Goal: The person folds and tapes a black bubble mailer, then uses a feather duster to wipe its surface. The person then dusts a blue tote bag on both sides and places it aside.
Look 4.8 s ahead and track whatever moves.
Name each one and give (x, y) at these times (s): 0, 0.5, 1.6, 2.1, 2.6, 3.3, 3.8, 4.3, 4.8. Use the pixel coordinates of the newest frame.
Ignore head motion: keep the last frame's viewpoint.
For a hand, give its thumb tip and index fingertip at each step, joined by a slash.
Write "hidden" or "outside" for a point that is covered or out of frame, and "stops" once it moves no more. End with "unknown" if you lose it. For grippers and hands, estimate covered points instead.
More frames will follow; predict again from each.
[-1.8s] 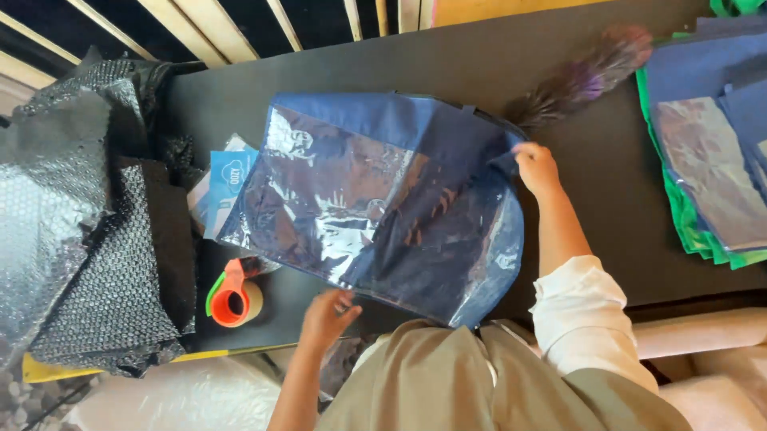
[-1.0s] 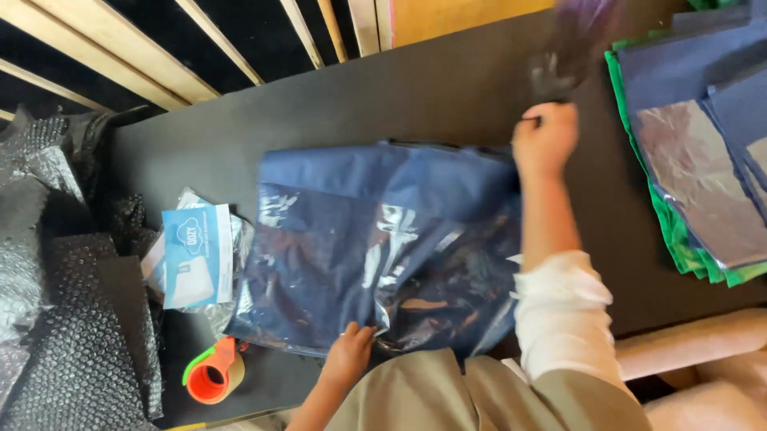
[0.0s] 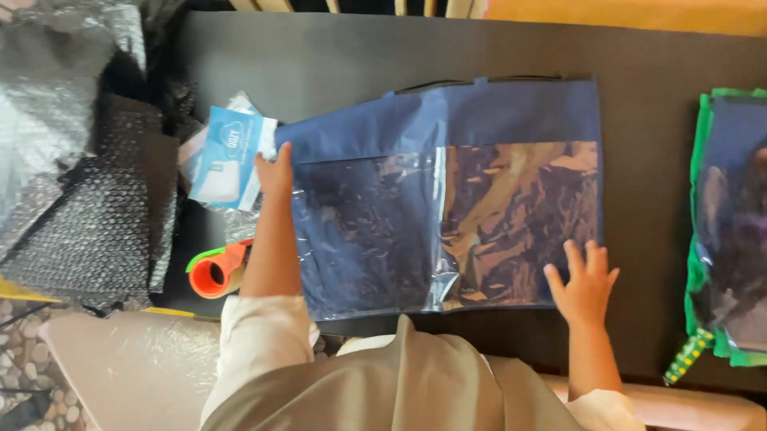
blue tote bag with clear window: (441, 198) (455, 185) (439, 181) stops
feather duster: (737, 269) (737, 269) (739, 250) (393, 279) (376, 273) (399, 177) (465, 214) (448, 265) (442, 271)
left hand: (289, 145)/(265, 153) (298, 131)/(280, 108) (355, 273)/(327, 238) (349, 269)/(324, 239) (357, 270)/(325, 247) (357, 271)/(323, 238) stops
right hand: (557, 268)/(576, 244) (552, 277)/(577, 256) (657, 328)/(693, 332) (483, 276)/(479, 260) (471, 245)/(464, 232) (483, 215)/(479, 205) (552, 250)/(550, 240) (544, 271)/(541, 259) (539, 275)/(535, 263)

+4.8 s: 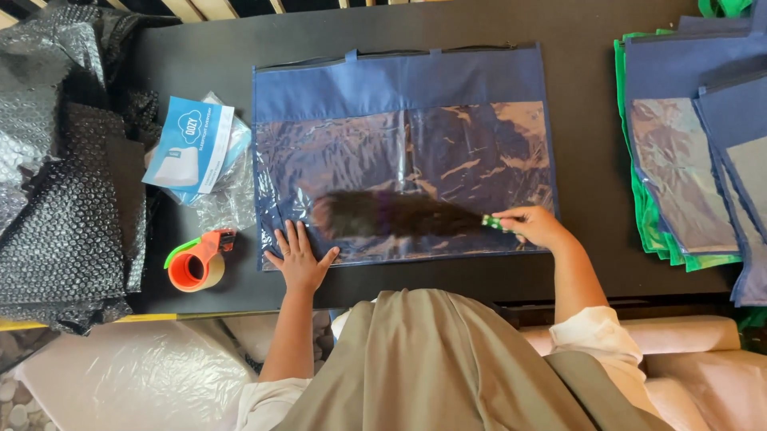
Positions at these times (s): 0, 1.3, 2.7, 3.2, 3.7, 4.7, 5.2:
blue tote bag with clear window: (404, 158) (404, 158) (436, 231) (421, 118) (411, 164) (411, 157) (411, 157)
feather duster: (410, 217) (538, 159) (642, 161) (642, 161) (642, 161) (573, 114) (345, 147)
left hand: (338, 248)/(299, 223) (338, 248)/(299, 223) (243, 282)/(218, 259) (260, 143)/(234, 118) (353, 242)/(319, 202) (327, 245)/(291, 223) (326, 246)/(288, 226)
right hand: (506, 220)/(501, 210) (584, 230)/(582, 224) (718, 201)/(677, 180) (587, 119)/(602, 63) (540, 247)/(557, 211) (571, 197)/(577, 187) (431, 172)/(428, 165)

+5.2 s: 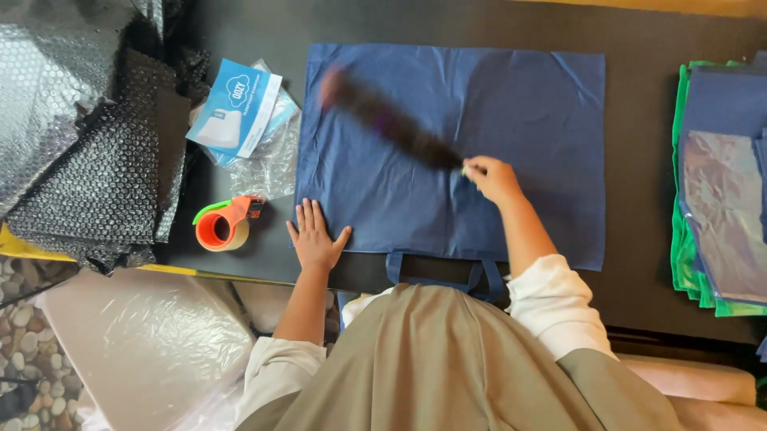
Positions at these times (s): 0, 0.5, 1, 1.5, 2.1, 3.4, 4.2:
feather duster: (401, 129) (387, 181) (385, 208) (425, 223) (437, 217) (544, 179) (613, 161)
left hand: (351, 228)/(316, 202) (350, 227)/(315, 202) (355, 230)/(324, 221) (356, 221)/(321, 194) (360, 222)/(329, 193) stops
right hand: (467, 172)/(465, 164) (466, 206)/(456, 189) (468, 210)/(458, 200) (510, 227)/(502, 218) (524, 236)/(519, 225) (588, 253)/(589, 243) (614, 245)/(616, 235)

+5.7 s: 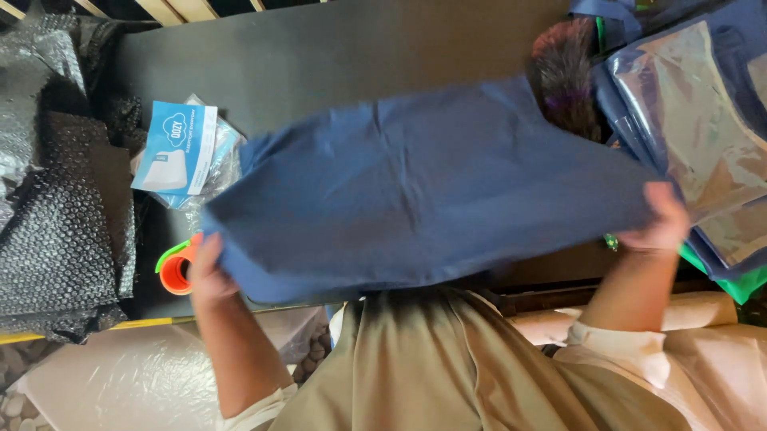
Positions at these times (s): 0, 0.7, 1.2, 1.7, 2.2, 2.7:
blue tote bag with clear window: (425, 192) (408, 163) (428, 140) stops
white pillow in plastic wrap: (132, 381) (132, 381) (132, 381) (132, 381) (127, 395) (85, 404)
left hand: (220, 238)/(233, 225) (335, 202)/(287, 162) (351, 233)/(325, 196) (306, 307)/(292, 277) outside outside
right hand: (648, 189)/(638, 176) (462, 195)/(487, 128) (459, 218)/(478, 182) (417, 252)/(439, 214) (209, 363)/(204, 357) (174, 349)/(190, 317)

